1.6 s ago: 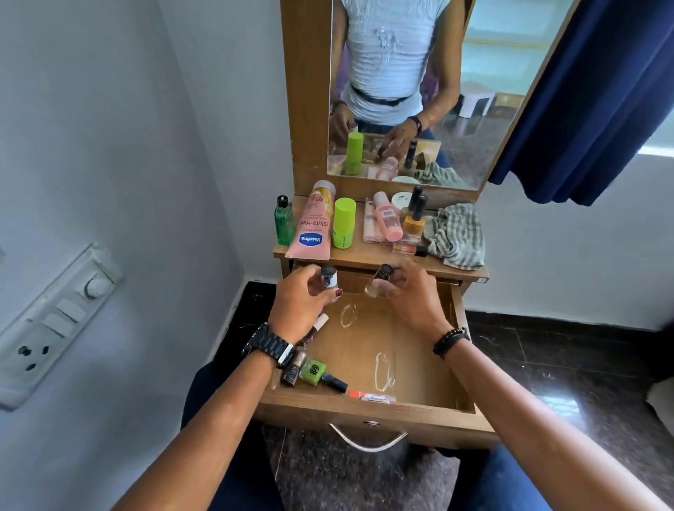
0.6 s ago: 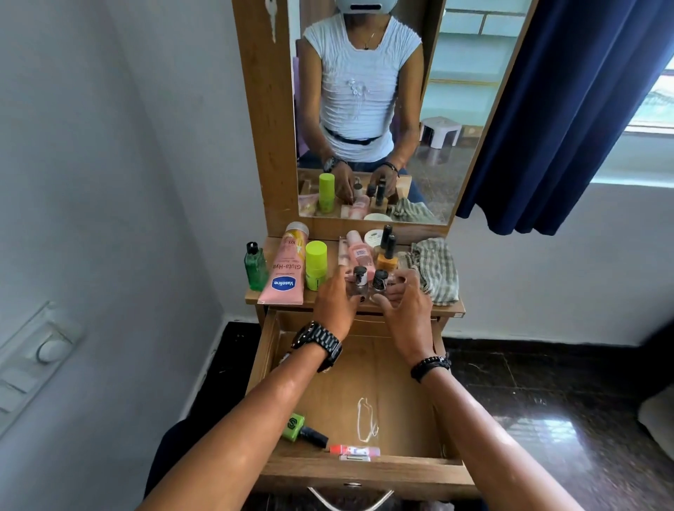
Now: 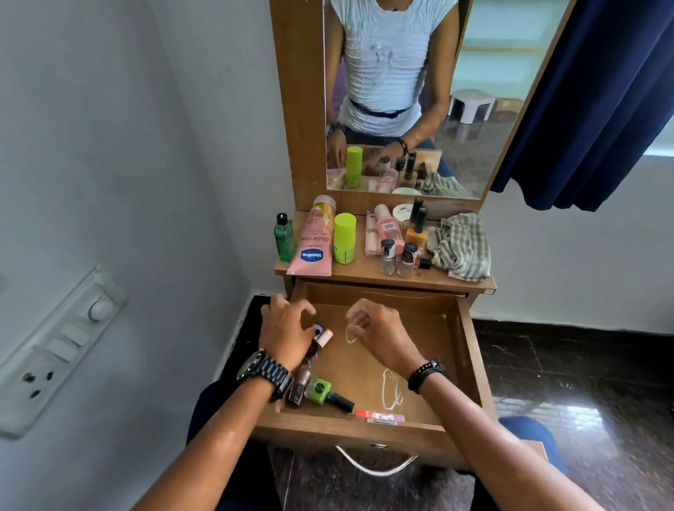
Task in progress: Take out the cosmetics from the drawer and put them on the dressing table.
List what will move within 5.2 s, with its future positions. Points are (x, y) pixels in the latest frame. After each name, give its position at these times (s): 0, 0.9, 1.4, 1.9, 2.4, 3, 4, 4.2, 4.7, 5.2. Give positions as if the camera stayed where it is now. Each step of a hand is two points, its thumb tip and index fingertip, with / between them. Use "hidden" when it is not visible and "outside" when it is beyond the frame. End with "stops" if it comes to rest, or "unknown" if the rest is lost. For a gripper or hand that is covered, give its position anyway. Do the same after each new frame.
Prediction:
dark bottle with blue and white label: (317, 330) (317, 335) (317, 334) (364, 222) (357, 187) (347, 207) stops
dark nail polish with pale pink cap: (319, 343) (327, 354) (379, 339) (384, 233) (374, 188) (360, 207) (360, 196) stops
green nail polish with black cap: (325, 394) (325, 394) (325, 394) (325, 394) (325, 394) (325, 394) (325, 394) (325, 394) (329, 389) (360, 381)
left hand: (315, 326)/(312, 311) (306, 340)/(303, 334) (321, 326)/(307, 319) (374, 214)/(365, 212) (366, 180)/(355, 177) (351, 196)/(347, 195) (330, 333)/(337, 327) (323, 364)/(333, 359) (309, 373)/(314, 372) (304, 379)/(308, 381)
right hand: (352, 326)/(348, 320) (340, 352)/(336, 345) (384, 333)/(382, 331) (396, 218)/(394, 216) (385, 175)/(381, 176) (367, 184)/(358, 187) (355, 320)/(353, 314) (350, 375)/(348, 373) (345, 398)/(349, 384) (371, 376)/(374, 372)

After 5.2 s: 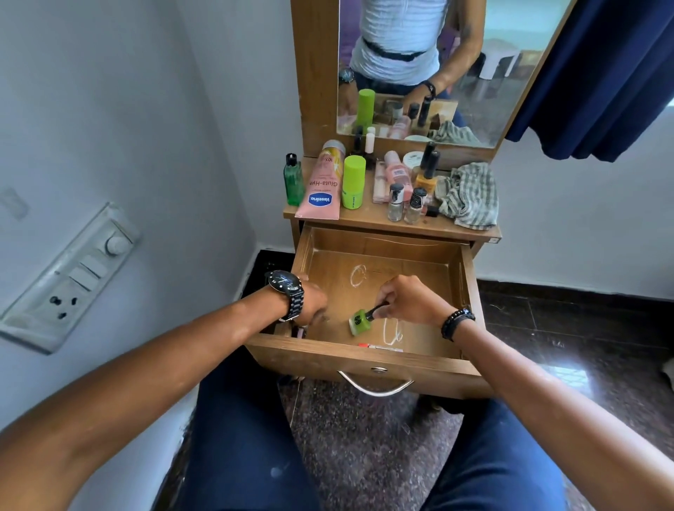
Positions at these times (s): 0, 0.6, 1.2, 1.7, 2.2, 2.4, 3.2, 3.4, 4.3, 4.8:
brown nail polish with copper cap: (299, 329) (346, 285) (369, 129) (360, 151) (359, 164) (359, 160) hidden hidden hidden hidden
green nail polish with black cap: (363, 319) (394, 271) (400, 141) (374, 150) (370, 165) stops
pink lip balm with orange cap: (378, 347) (378, 347) (378, 347) (378, 347) (378, 347) (378, 347) (378, 347) (378, 347) (380, 350) (388, 264)
left hand: (310, 317)/(314, 319) (347, 294)/(347, 284) (383, 132)/(373, 114) (364, 144)/(355, 141) (356, 154)/(354, 147) (360, 152)/(353, 139) (371, 295)/(373, 286) (379, 327)/(378, 320) (380, 347)/(382, 345) (381, 249)/(375, 240)
right hand: (374, 315)/(376, 312) (400, 259)/(399, 257) (406, 115)/(414, 119) (376, 125)/(389, 130) (364, 146)/(380, 143) (373, 148)/(383, 142) (398, 292)/(394, 284) (410, 334)/(400, 330) (414, 329)/(405, 325) (392, 288)/(387, 281)

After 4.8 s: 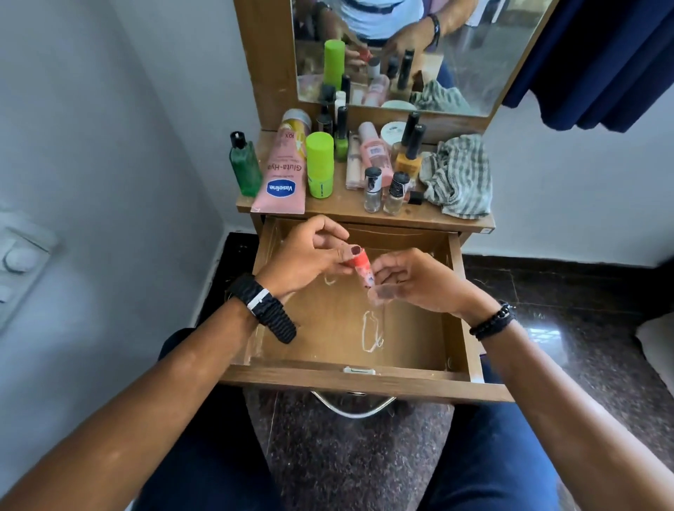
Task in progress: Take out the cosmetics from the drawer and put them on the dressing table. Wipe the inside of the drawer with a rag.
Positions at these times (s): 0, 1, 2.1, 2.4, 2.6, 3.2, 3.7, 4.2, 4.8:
pink lip balm with orange cap: (364, 270) (341, 197) (341, 189) stops
grey and white checked rag: (458, 176) (458, 176) (458, 176) (458, 177) (478, 187) (439, 279) (367, 289) (348, 292) (295, 262)
left hand: (356, 253)/(348, 241) (322, 243)/(320, 205) (464, 215)/(478, 185) (462, 225)/(471, 186) (468, 227)/(479, 193) (441, 256)/(432, 244) (352, 271)/(353, 252) (320, 279)/(329, 270) (249, 301)/(246, 276)
right hand: (370, 297)/(364, 288) (344, 211)/(342, 186) (484, 180)/(492, 179) (480, 186)/(499, 176) (502, 191)/(511, 181) (465, 296)/(448, 256) (362, 276)/(349, 278) (330, 277)/(321, 273) (279, 244)/(291, 238)

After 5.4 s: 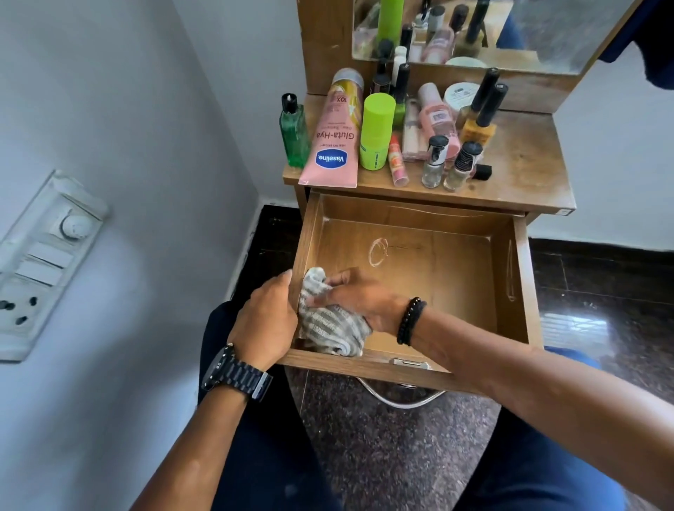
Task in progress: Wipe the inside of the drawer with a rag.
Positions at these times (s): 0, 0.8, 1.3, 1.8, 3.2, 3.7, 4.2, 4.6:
grey and white checked rag: (332, 319) (333, 316) (339, 334) (333, 246) (341, 329) (344, 252) (363, 229) (354, 233)
left hand: (281, 290)/(292, 259) (274, 301)/(288, 263) (282, 296)/(287, 265) (282, 296)/(290, 264) (277, 297)/(290, 266) (308, 279)/(302, 244) (305, 297)/(291, 244) (304, 298)/(294, 245)
right hand: (308, 306)/(312, 301) (311, 304)/(318, 297) (309, 323)/(323, 323) (323, 222)/(323, 228) (308, 332)/(319, 339) (331, 230)/(330, 238) (379, 210)/(360, 213) (364, 204)/(347, 210)

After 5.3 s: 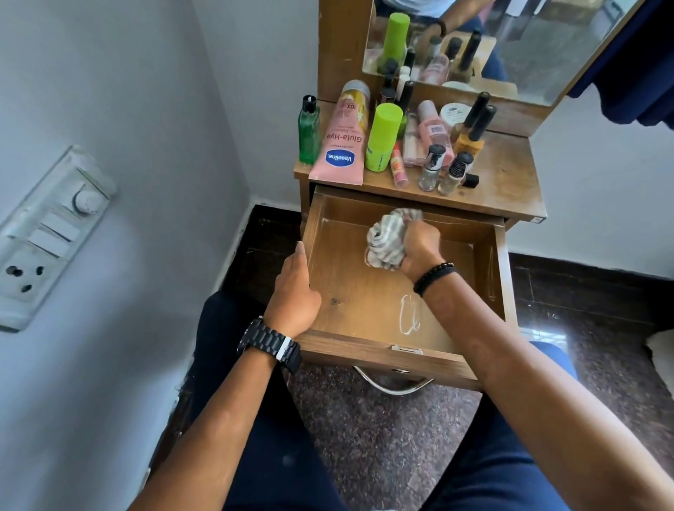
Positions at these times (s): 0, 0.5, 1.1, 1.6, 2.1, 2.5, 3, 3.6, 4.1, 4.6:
grey and white checked rag: (390, 238) (370, 235) (337, 230) (451, 249) (338, 225) (440, 243) (391, 237) (397, 236) (415, 245) (370, 248)
left hand: (308, 285)/(299, 235) (307, 284)/(300, 235) (318, 283)/(299, 236) (325, 283)/(303, 236) (340, 288)/(348, 259) (387, 303)/(382, 295) (383, 308)/(372, 303) (377, 306)/(374, 300) (378, 308)/(374, 308) (377, 308)/(374, 307)
right hand: (407, 225)/(396, 225) (374, 218)/(365, 221) (345, 214)/(333, 222) (452, 234)/(443, 240) (347, 213)/(330, 222) (451, 223)/(446, 230) (399, 221)/(398, 226) (408, 221)/(412, 218) (433, 241)/(425, 239) (363, 233)/(355, 234)

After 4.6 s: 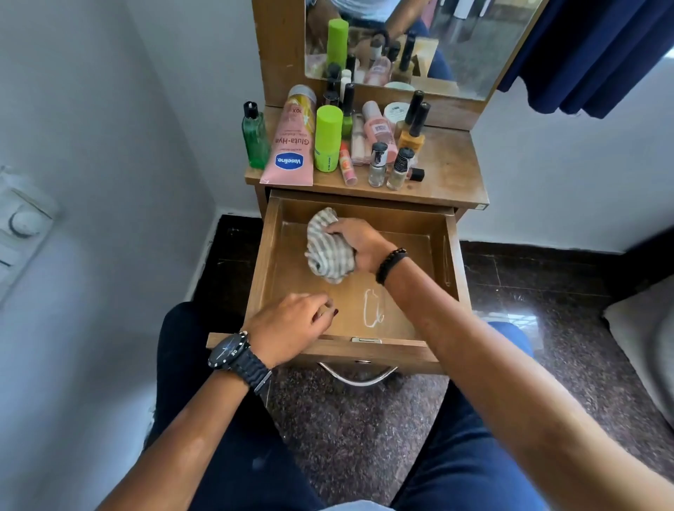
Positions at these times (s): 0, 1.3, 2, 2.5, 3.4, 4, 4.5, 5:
grey and white checked rag: (329, 247) (453, 290) (449, 283) (458, 233) (457, 226) (471, 319) (460, 262) (445, 295)
right hand: (320, 232)/(313, 234) (452, 288)/(423, 299) (436, 294)/(426, 282) (427, 237)/(434, 236) (422, 247)/(427, 249) (442, 337)/(437, 335) (416, 284)/(414, 281) (413, 296)/(426, 299)

